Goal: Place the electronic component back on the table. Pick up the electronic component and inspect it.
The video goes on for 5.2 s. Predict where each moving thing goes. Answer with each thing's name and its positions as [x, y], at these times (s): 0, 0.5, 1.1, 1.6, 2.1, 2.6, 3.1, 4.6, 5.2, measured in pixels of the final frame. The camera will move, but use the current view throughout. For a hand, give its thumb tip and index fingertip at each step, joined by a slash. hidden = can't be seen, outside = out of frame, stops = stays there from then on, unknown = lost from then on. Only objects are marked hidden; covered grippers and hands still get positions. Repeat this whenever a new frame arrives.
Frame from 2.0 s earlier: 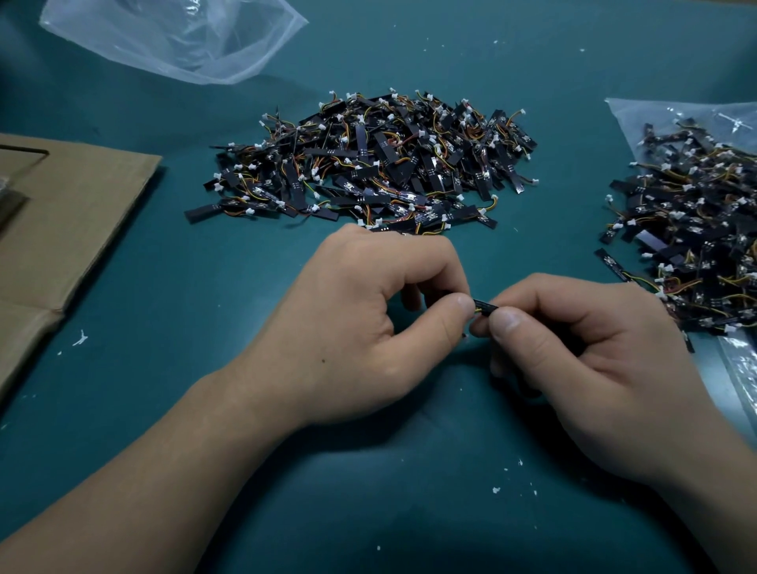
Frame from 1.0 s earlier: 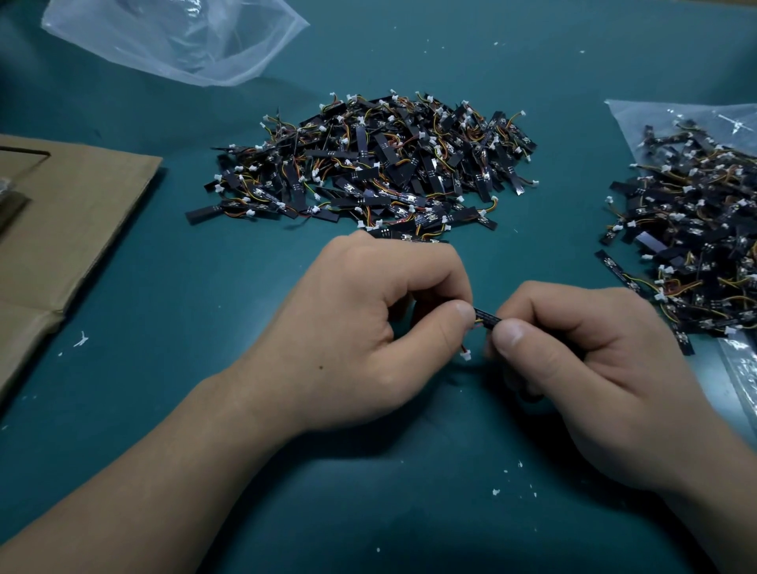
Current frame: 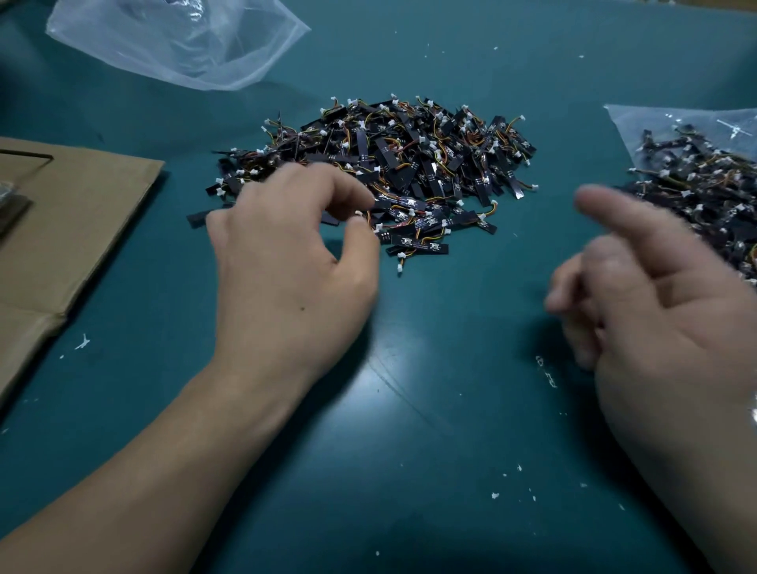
small black circuit strip with wire: hidden [376, 238] [482, 302] [480, 272] [490, 289] [490, 297] [491, 297] [481, 309] [482, 314]
left hand: [361, 214]/[376, 203] [351, 242]/[336, 133] [463, 290]/[488, 257] [463, 269]/[461, 267] [474, 287]/[465, 283] [475, 294]/[462, 295] [475, 294]/[464, 296] [464, 302]/[446, 333] [457, 301]/[445, 335]
right hand: [599, 246]/[572, 212] [488, 310]/[473, 321] [488, 311]/[491, 323] [504, 297]/[506, 314] [507, 307]/[509, 304] [506, 313]/[506, 307] [507, 312]/[506, 307] [492, 311]/[492, 331] [499, 316]/[499, 344]

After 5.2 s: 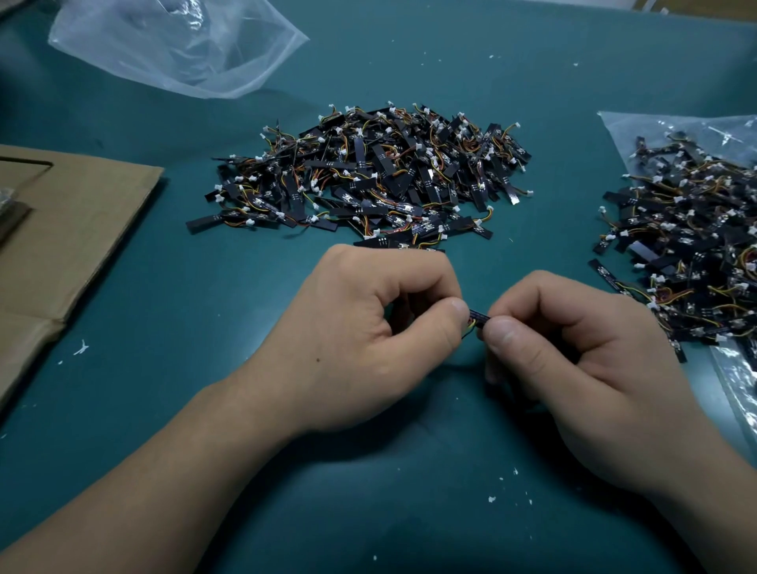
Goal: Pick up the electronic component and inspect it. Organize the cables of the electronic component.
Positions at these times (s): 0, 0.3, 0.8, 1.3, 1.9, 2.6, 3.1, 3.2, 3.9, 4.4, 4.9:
small black circuit strip with wire: hidden hidden hidden [422, 257] [480, 303] [479, 309] [481, 308] [481, 311] [483, 295] [475, 320] [471, 346]
left hand: [453, 305]/[441, 339] [452, 306]/[436, 340] [435, 256]/[444, 263] [393, 257]/[398, 257] [446, 296]/[444, 300] [462, 304]/[456, 311] [462, 301]/[455, 306] [464, 301]/[457, 306] [452, 296]/[437, 323] [453, 311]/[434, 335] [450, 340]/[421, 364]
right hand: [493, 320]/[494, 348] [491, 326]/[498, 356] [518, 329]/[549, 378] [490, 312]/[472, 323] [492, 306]/[491, 326] [495, 316]/[500, 319] [500, 317]/[500, 322] [496, 319]/[500, 323] [500, 308]/[500, 318] [499, 320]/[508, 363] [495, 345]/[511, 383]

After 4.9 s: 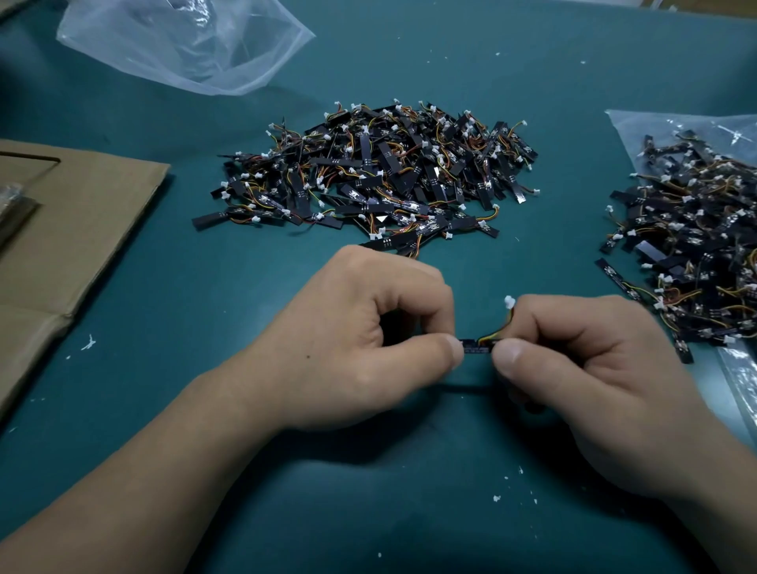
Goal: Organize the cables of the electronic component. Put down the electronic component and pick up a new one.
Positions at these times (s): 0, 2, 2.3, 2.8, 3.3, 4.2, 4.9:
small black circuit strip with wire: hidden [513, 288] [503, 306] [500, 310] [492, 327] [479, 306] [490, 305]
left hand: [457, 339]/[428, 363] [474, 285]/[485, 241] [472, 299]/[461, 329] [472, 309]/[455, 338] [473, 319]/[435, 346] [461, 293]/[414, 325] [472, 293]/[443, 323]
right hand: [502, 345]/[517, 383] [561, 273]/[517, 316] [529, 294]/[508, 341] [528, 299]/[510, 346] [512, 303]/[487, 300] [478, 315]/[492, 324] [506, 308]/[487, 314]

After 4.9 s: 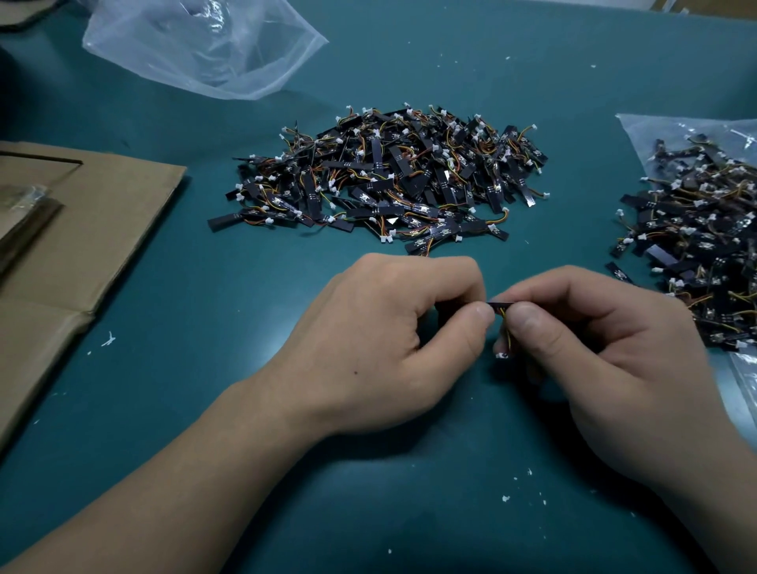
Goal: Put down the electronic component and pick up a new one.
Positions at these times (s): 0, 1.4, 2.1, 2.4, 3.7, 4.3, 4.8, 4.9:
small black circuit strip with wire: [500, 308] [505, 340] hidden hidden hidden hidden hidden hidden
small black circuit strip with wire: hidden hidden [418, 250] [415, 251] [491, 297] [495, 309] [489, 318] [489, 318]
left hand: [482, 296]/[453, 324] [488, 303]/[480, 329] [399, 245]/[397, 253] [425, 248]/[408, 249] [455, 264]/[458, 263] [478, 291]/[458, 320] [474, 289]/[468, 301] [476, 277]/[469, 300]
right hand: [516, 310]/[497, 316] [513, 347]/[570, 397] [576, 259]/[545, 245] [497, 321]/[481, 332] [508, 302]/[512, 349] [504, 317]/[498, 349] [491, 327]/[489, 355] [489, 328]/[489, 357]

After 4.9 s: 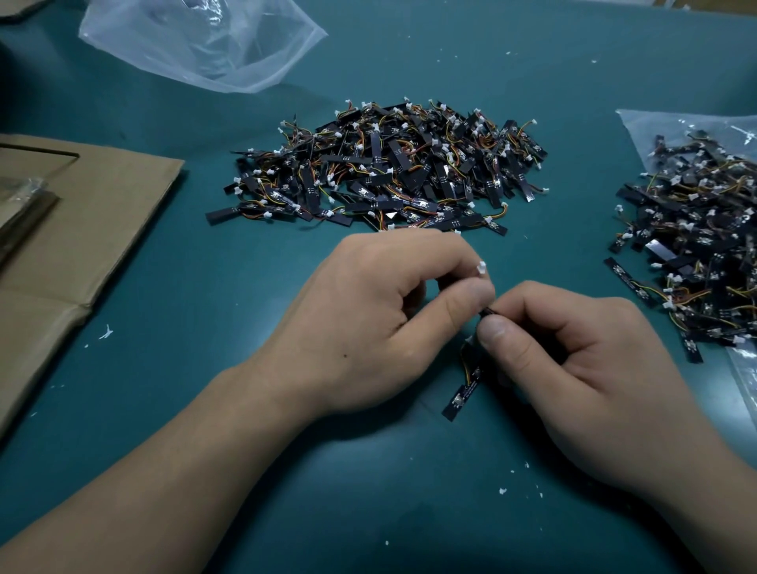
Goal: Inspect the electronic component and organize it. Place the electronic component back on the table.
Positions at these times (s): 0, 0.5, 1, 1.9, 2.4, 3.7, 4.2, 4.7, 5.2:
small black circuit strip with wire: [465, 391] [465, 391] [465, 391] [465, 391] [465, 391] hidden [480, 370] [481, 331] [483, 291]
left hand: [475, 271]/[467, 294] [473, 299]/[469, 311] [471, 297]/[481, 299] [470, 297]/[477, 305] [472, 296]/[481, 307] [460, 296]/[477, 304] [486, 373]/[498, 336] [479, 318]/[474, 314] [478, 291]/[481, 275]
right hand: [487, 322]/[487, 351] [489, 324]/[496, 356] [482, 324]/[494, 353] [481, 325]/[488, 352] [478, 328]/[491, 356] [483, 324]/[498, 361] [609, 240]/[604, 200] [494, 316]/[478, 305] [487, 314]/[503, 326]

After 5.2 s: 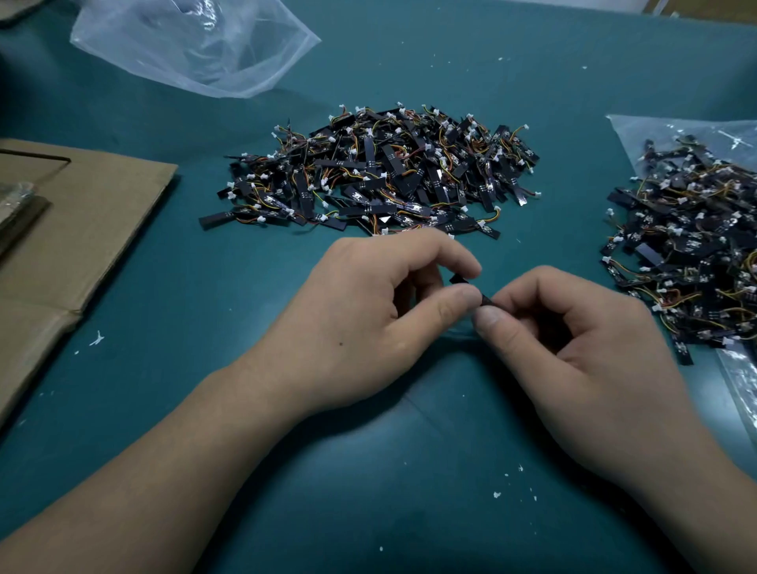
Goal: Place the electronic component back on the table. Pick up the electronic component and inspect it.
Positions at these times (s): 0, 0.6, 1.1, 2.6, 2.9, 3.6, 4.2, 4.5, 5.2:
small black circuit strip with wire: [475, 295] [481, 306] [480, 310] [483, 309] [498, 299] [484, 318] [477, 320] [478, 326] [492, 308]
left hand: [471, 296]/[473, 279] [464, 298]/[465, 304] [463, 300]/[463, 310] [469, 303]/[463, 310] [472, 294]/[481, 280] [468, 300]/[469, 313] [455, 303]/[453, 320] [461, 311]/[459, 328] [390, 227]/[423, 196]
right hand: [480, 318]/[496, 329] [490, 317]/[482, 340] [491, 320]/[487, 348] [498, 321]/[482, 346] [522, 308]/[511, 353] [506, 307]/[490, 368] [515, 315]/[515, 379] [496, 327]/[507, 377] [532, 293]/[545, 376]

